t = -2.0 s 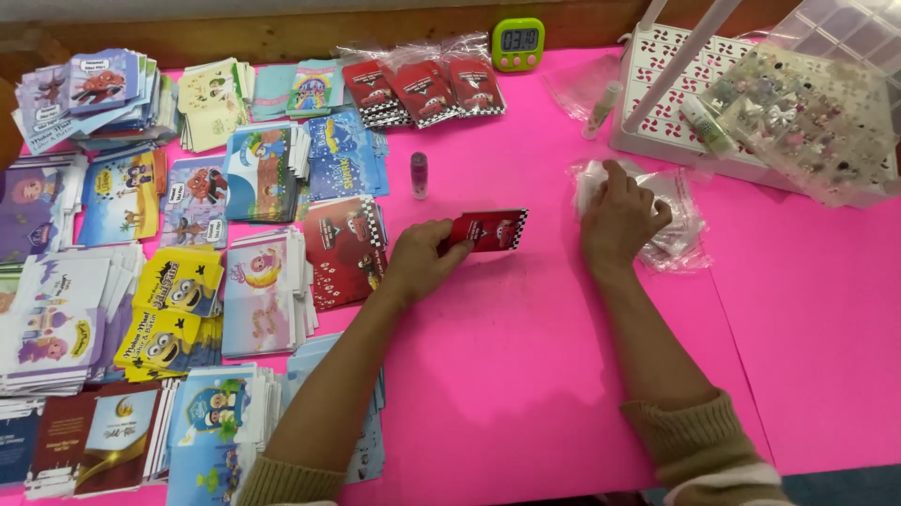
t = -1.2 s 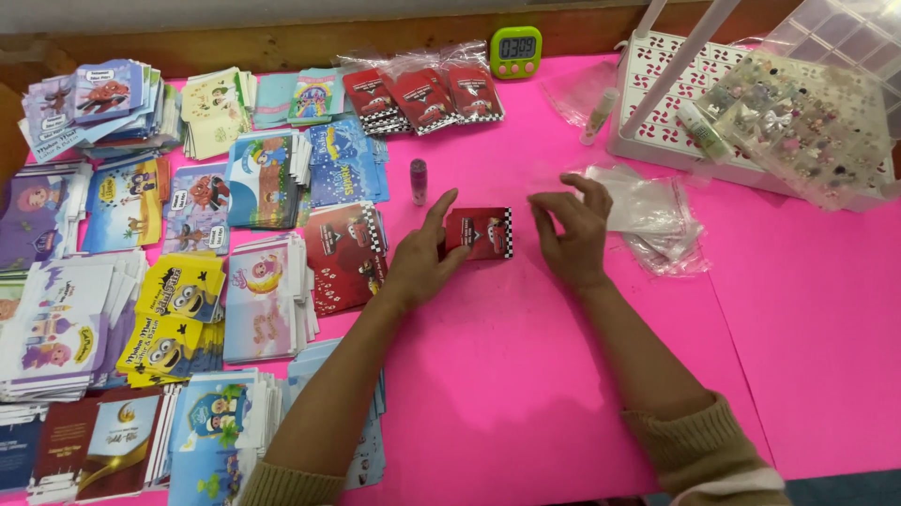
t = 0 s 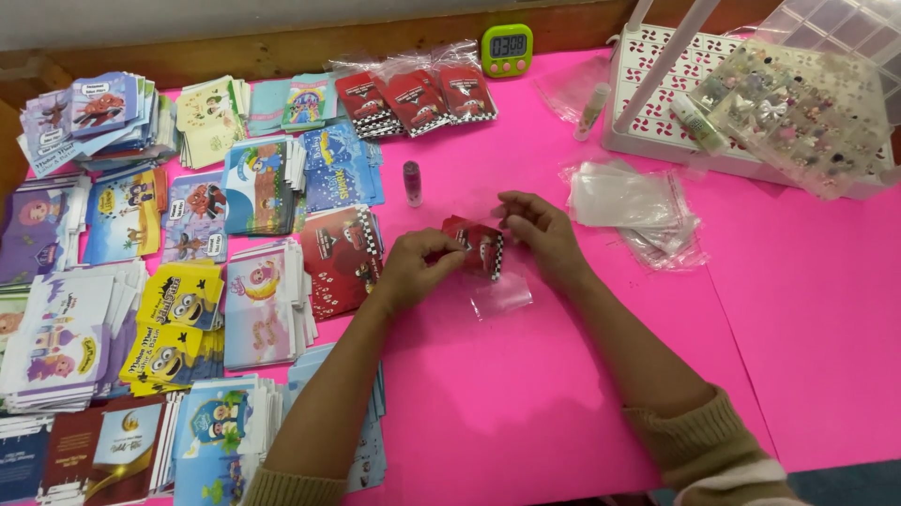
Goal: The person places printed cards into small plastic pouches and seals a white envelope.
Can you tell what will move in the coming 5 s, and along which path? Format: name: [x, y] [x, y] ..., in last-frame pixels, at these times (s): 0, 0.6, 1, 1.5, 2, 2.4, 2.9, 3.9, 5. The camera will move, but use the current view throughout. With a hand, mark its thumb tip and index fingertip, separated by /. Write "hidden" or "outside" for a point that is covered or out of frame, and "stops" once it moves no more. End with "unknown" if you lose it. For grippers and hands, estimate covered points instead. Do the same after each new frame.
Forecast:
red Cars card packet: [476, 246] [469, 228] [468, 231] [473, 230] [469, 219] [465, 213] [465, 219] [463, 224] [465, 230]
clear plastic pouch: [496, 281] [505, 277] [510, 279] [505, 287] [489, 287] [493, 290] [518, 272] [525, 284] [528, 286]
left hand: [462, 253]/[465, 253] [465, 239]/[471, 242] [467, 243]/[469, 247] [472, 257]/[467, 250] [469, 251]/[465, 246] [463, 246]/[466, 239] [444, 243]/[459, 230] [438, 246]/[453, 235] [441, 251]/[455, 239]
right hand: [508, 220]/[501, 195] [492, 252]/[488, 236] [486, 263]/[484, 236] [516, 214]/[487, 241] [483, 268]/[477, 255] [480, 268]/[483, 243] [512, 254]/[506, 249] [512, 264]/[509, 256] [506, 268]/[504, 255]

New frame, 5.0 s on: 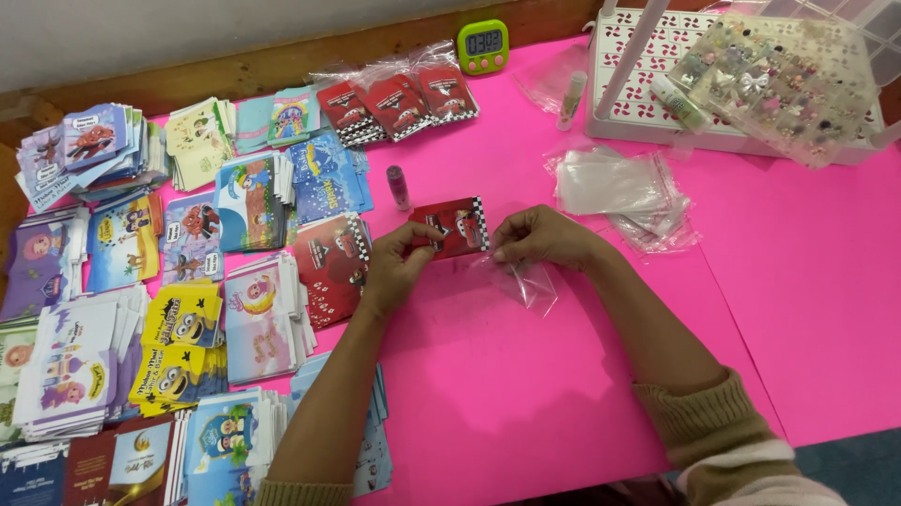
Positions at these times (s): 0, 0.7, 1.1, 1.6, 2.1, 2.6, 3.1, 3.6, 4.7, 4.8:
red Cars card packet: [450, 228] [456, 243] [457, 254] [458, 256] [458, 259] [464, 262] [464, 256] [460, 251] [468, 233] [468, 238]
clear plastic pouch: [518, 278] [512, 277] [517, 278] [522, 276] [519, 275] [523, 279] [505, 280] [500, 294] [470, 278] [469, 279]
left hand: [429, 250]/[441, 237] [437, 259]/[450, 250] [436, 265]/[450, 260] [435, 268]/[451, 264] [434, 267]/[450, 262] [435, 268]/[454, 266] [441, 256]/[449, 218] [434, 250]/[440, 218] [449, 259]/[437, 201] [449, 260]/[437, 202]
right hand: [495, 262]/[492, 249] [493, 246]/[488, 239] [493, 243]/[488, 239] [493, 239]/[488, 238] [494, 243]/[489, 242] [494, 247]/[489, 247] [494, 265]/[483, 252] [483, 269]/[471, 247] [478, 249]/[482, 193] [476, 254]/[479, 191]

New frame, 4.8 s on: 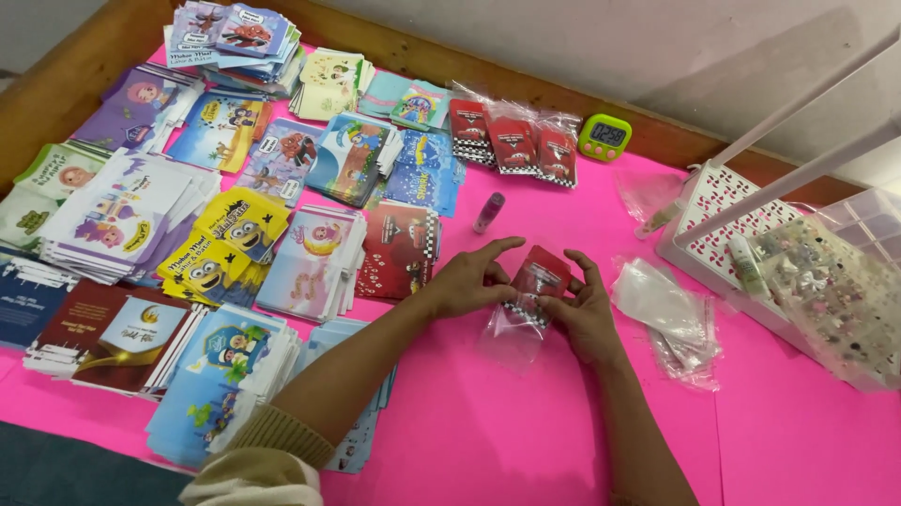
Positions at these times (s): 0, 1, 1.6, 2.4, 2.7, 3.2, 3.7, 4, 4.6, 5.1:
red Cars card packet: [536, 287] [515, 315] [515, 324] [538, 316] [539, 304] [537, 303] [531, 313] [534, 313] [549, 314] [543, 308]
clear plastic pouch: [518, 323] [513, 319] [515, 324] [538, 316] [540, 304] [538, 303] [532, 310] [534, 307] [550, 309] [543, 303]
left hand: [513, 297]/[526, 243] [509, 292]/[529, 265] [514, 296]/[521, 287] [514, 286]/[515, 278] [506, 274]/[511, 268] [508, 284]/[512, 272] [512, 295]/[516, 284] [511, 284]/[507, 285] [519, 290]/[522, 288] [511, 290]/[517, 278]
right hand: [535, 304]/[563, 252] [534, 301]/[537, 279] [529, 291]/[530, 270] [520, 303]/[539, 256] [507, 318]/[506, 284] [506, 319]/[508, 277] [506, 325]/[512, 280] [517, 301]/[514, 271] [529, 282]/[508, 278] [539, 281]/[521, 267]

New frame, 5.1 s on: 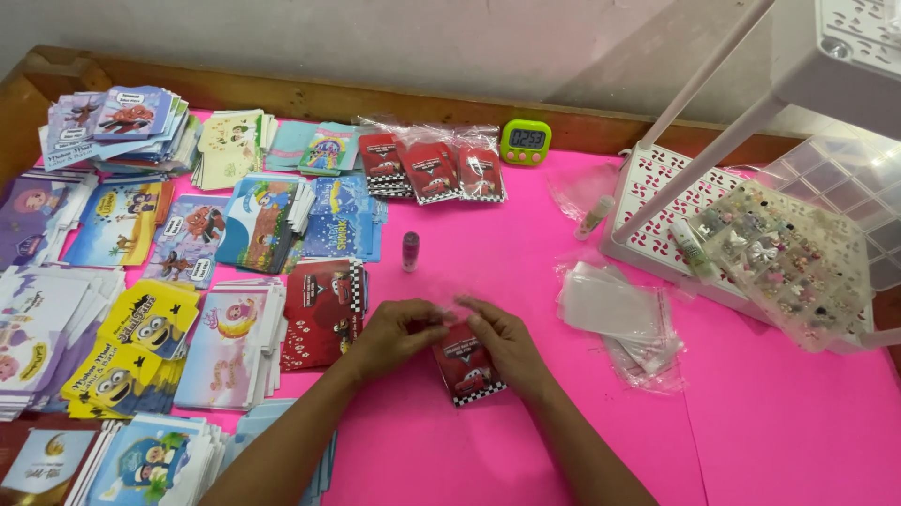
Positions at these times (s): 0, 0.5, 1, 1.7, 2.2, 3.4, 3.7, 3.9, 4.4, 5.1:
red Cars card packet: [466, 363] [455, 336] [494, 278] [462, 251] [447, 237] [440, 241] stops
clear plastic pouch: [465, 357] [454, 327] [495, 270] [462, 245] [445, 232] stops
left hand: [450, 333]/[455, 319] [445, 317]/[444, 274] [443, 313]/[451, 293] [446, 317]/[453, 308] [448, 317]/[451, 310] [434, 317]/[423, 330] [415, 300]/[408, 314] [414, 302]/[408, 313] [406, 294]/[399, 308] [402, 289]/[397, 304]
right hand: [475, 320]/[457, 305] [428, 379]/[450, 366] [463, 321]/[475, 300] [453, 304]/[456, 284] [438, 281]/[439, 255] [436, 320]/[440, 324] [405, 321]/[413, 320] [400, 317]/[410, 317] [389, 309]/[404, 309] [393, 307]/[403, 299]

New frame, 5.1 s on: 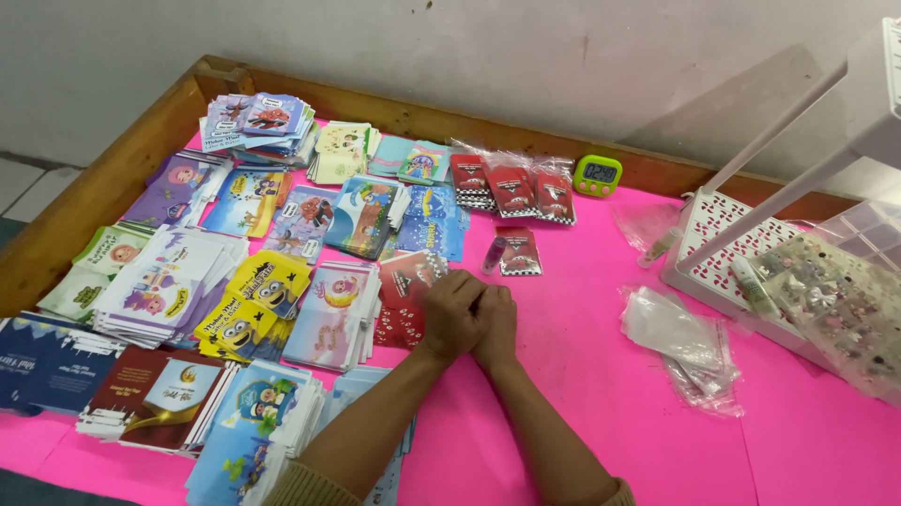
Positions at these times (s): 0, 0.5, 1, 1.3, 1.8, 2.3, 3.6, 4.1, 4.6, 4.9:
purple glue stick: [494, 256] [494, 256] [494, 256] [494, 256] [494, 256] [494, 256] [494, 256] [494, 256] [480, 281] [483, 280]
unfolded envelope, red with white back: [408, 292] [415, 275] [416, 272] [414, 278] [418, 278] [425, 281] [548, 321] stops
left hand: [491, 285]/[482, 299] [494, 287]/[486, 301] [497, 290]/[490, 304] [497, 294]/[488, 305] [499, 296]/[494, 306] [506, 300]/[502, 306] [506, 289]/[503, 276] [517, 294]/[509, 270] [500, 285]/[492, 270] [503, 287]/[497, 278]
right hand: [463, 309]/[473, 303] [462, 307]/[474, 303] [465, 308]/[471, 318] [472, 306]/[478, 317] [473, 308]/[479, 311] [471, 306]/[471, 306] [563, 344]/[548, 335] [526, 353]/[526, 345] [521, 353]/[529, 331] [518, 357]/[524, 333]

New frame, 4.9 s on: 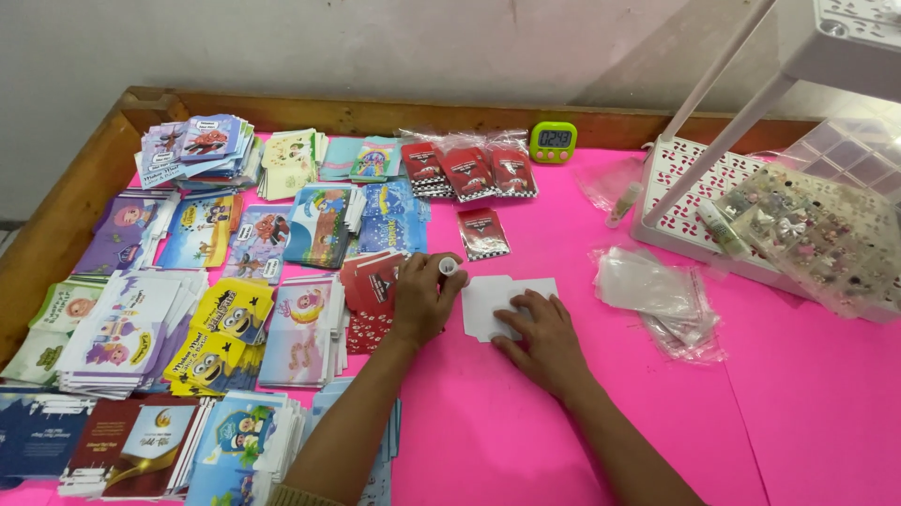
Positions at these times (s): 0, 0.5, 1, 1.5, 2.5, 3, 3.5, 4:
purple glue stick: [446, 268] [454, 267] [462, 266] [470, 282] [474, 315] [511, 329] [499, 327] [483, 324]
left hand: [466, 272]/[459, 264] [472, 273]/[464, 264] [475, 275]/[458, 274] [480, 294]/[464, 292] [491, 321]/[489, 315] [529, 339]/[513, 324] [506, 334]/[496, 328] [488, 337]/[480, 332]
right hand: [495, 338]/[498, 314] [496, 338]/[497, 316] [508, 328]/[500, 319] [510, 326]/[501, 315] [527, 315]/[520, 307] stops

